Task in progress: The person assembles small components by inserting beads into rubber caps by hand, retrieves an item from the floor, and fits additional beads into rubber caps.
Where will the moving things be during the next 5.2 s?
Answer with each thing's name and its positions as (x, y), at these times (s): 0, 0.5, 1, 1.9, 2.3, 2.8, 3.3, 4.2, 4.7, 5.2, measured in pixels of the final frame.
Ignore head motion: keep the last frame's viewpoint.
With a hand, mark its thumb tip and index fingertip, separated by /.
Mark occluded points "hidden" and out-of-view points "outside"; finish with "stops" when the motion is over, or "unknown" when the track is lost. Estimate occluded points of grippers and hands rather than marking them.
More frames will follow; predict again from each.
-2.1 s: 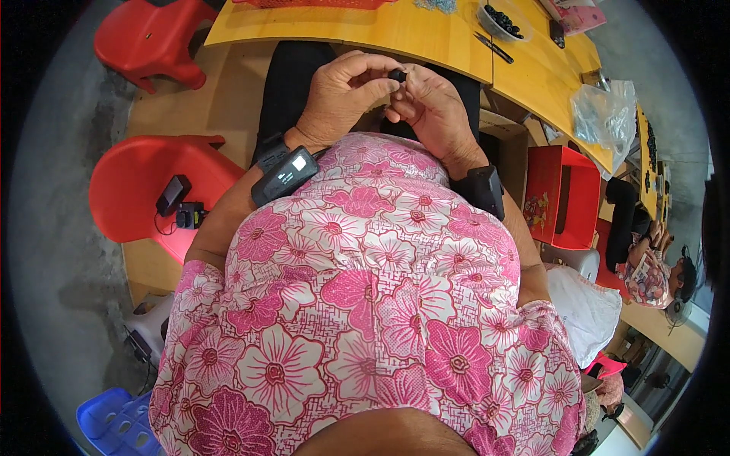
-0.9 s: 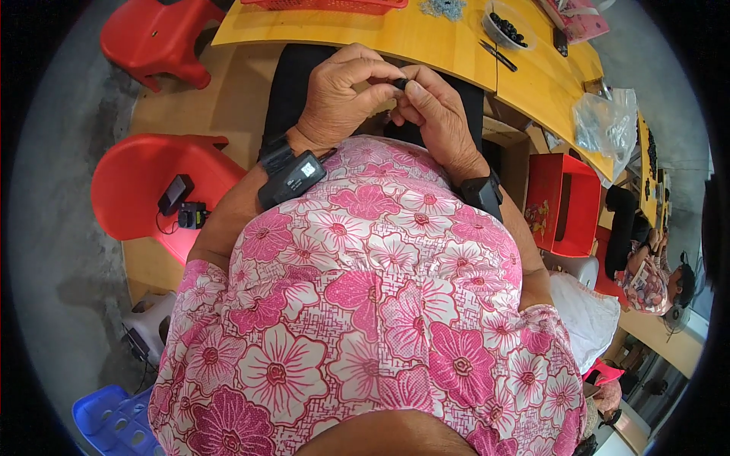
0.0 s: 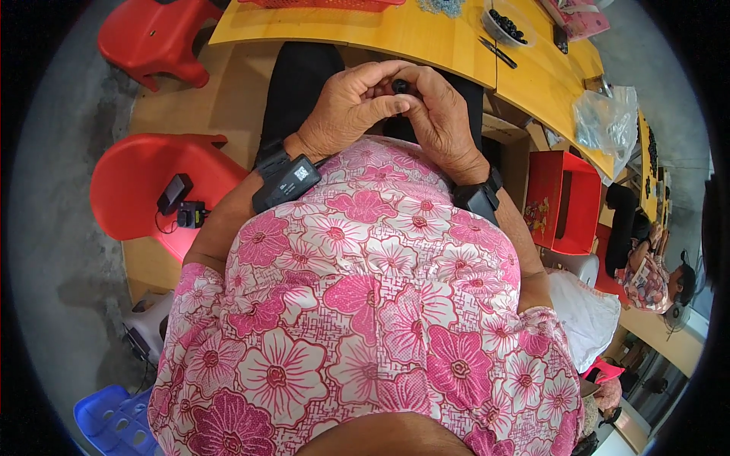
left hand: (406, 105)/(409, 68) (394, 95)/(401, 77) (395, 94)/(399, 84) (390, 88)/(392, 80) (389, 88)/(393, 79) (390, 87)/(393, 78) (392, 90)/(394, 78) (390, 92)/(395, 79) stops
right hand: (400, 97)/(401, 75) (421, 82)/(397, 88) (416, 81)/(402, 77) (416, 76)/(401, 76) (414, 77)/(400, 75) (418, 77)/(400, 77) (416, 76)/(392, 93) (409, 77)/(388, 90) (413, 76)/(393, 97) (411, 78)/(391, 95)

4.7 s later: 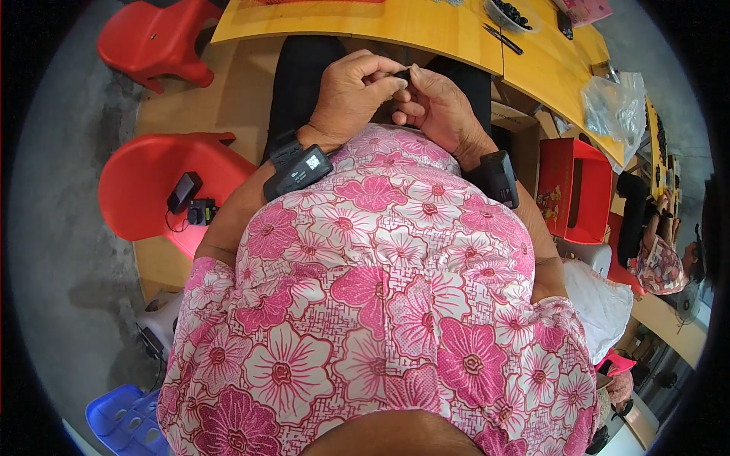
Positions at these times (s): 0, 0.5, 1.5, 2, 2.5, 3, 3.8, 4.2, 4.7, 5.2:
right hand: (420, 65)/(402, 87) (418, 67)/(400, 85) (416, 69)/(403, 70) (409, 71)/(400, 74) (415, 71)/(402, 73) (415, 70)/(400, 76) (416, 74)/(397, 87) (411, 78)/(398, 90) (412, 76)/(397, 95) (402, 90)/(396, 93)

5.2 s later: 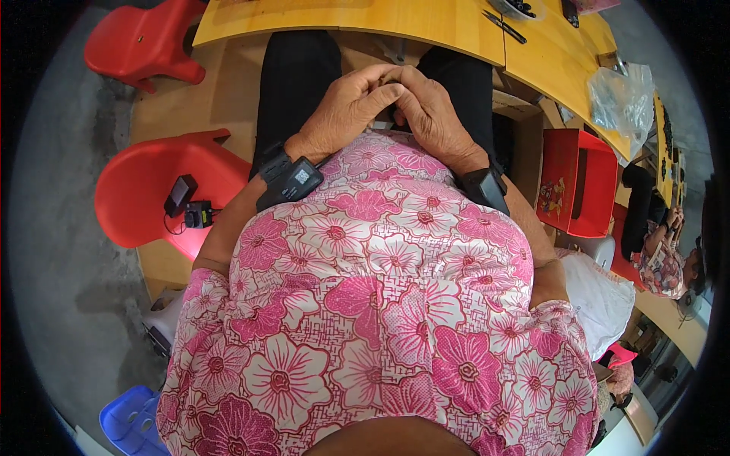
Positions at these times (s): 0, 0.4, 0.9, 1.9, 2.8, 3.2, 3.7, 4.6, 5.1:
left hand: (401, 88)/(402, 72) (399, 88)/(402, 79) (393, 87)/(398, 65) (391, 83)/(395, 71) (395, 88)/(404, 71) (381, 78)/(400, 70) (402, 92)/(405, 73) (397, 92)/(401, 73) (391, 90)/(393, 78)
right hand: (394, 87)/(388, 88) (397, 85)/(389, 87) (422, 68)/(399, 80) (414, 71)/(399, 84) (397, 93)/(390, 77) (393, 92)/(387, 71) (395, 93)/(389, 76) (419, 69)/(398, 86) (414, 69)/(397, 89)

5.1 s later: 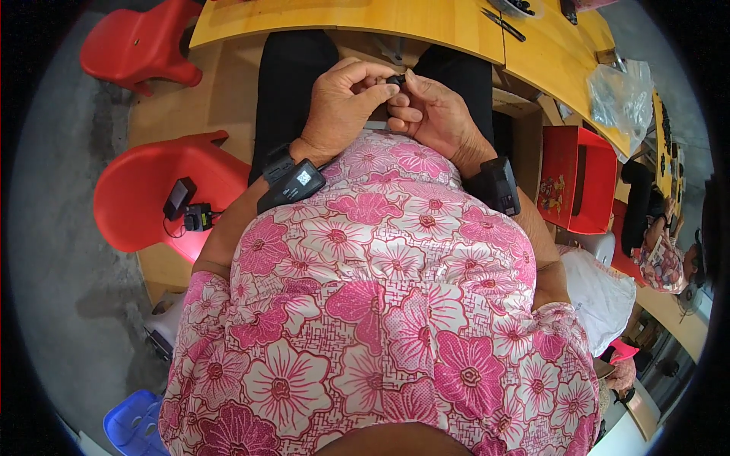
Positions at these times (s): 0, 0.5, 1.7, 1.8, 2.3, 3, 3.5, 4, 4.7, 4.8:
left hand: (390, 89)/(392, 77) (388, 91)/(390, 80) (380, 85)/(386, 82) (383, 84)/(387, 81) (387, 85)/(390, 81) (388, 88)/(390, 75) (396, 86)/(404, 79) (395, 86)/(400, 80) (407, 94)/(407, 78) (404, 93)/(405, 79)
right hand: (413, 68)/(396, 88) (410, 72)/(394, 93) (408, 73)/(392, 74) (408, 72)/(393, 73) (409, 72)/(396, 75) (411, 70)/(392, 92) (392, 90)/(384, 83) (393, 89)/(386, 91) stops

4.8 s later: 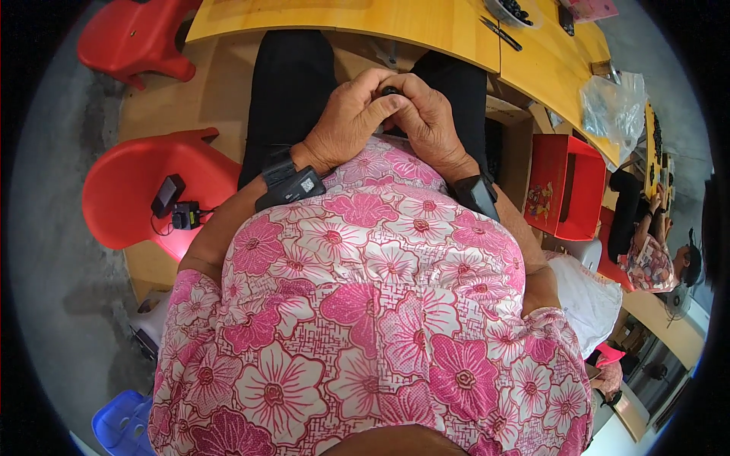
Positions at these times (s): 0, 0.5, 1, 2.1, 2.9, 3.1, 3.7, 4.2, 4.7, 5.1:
small black rubber cap: (390, 91) (398, 83) (397, 84) (393, 85) (391, 82) (393, 80) (386, 80) (389, 81) (384, 74) (390, 41)
left hand: (400, 98)/(401, 83) (393, 92)/(395, 71) (390, 89)/(394, 79) (386, 88)/(390, 85) (380, 82)/(388, 84) (378, 78)/(389, 81) (370, 74)/(383, 80) (370, 73)/(381, 80) (368, 67)/(376, 77) (370, 29)/(383, 41)
right hand: (392, 98)/(383, 90) (418, 74)/(393, 87) (417, 75)/(395, 90) (404, 81)/(396, 80) (399, 80)/(392, 78) (401, 76)/(395, 75) (399, 77)/(392, 72) (403, 78)/(391, 73) (402, 72)/(390, 69) (404, 48)/(395, 35)

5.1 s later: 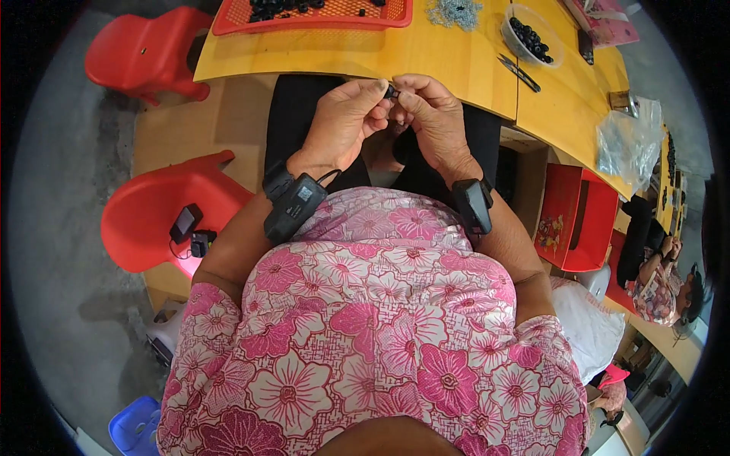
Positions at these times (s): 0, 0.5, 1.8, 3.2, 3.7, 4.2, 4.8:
small black rubber cap: (391, 92) (399, 99) (408, 97) stops
left hand: (375, 83)/(386, 92) (385, 82)/(398, 99) (393, 89)/(404, 102) (394, 89)/(401, 105) (398, 91)/(406, 110) (399, 93)/(403, 114) (397, 94)/(405, 108)
right hand: (403, 98)/(395, 87) (404, 106)/(389, 85) (410, 108)/(401, 88) (408, 113)/(409, 91) (412, 113)/(412, 94) (411, 113)/(410, 87) (417, 105)/(409, 89)

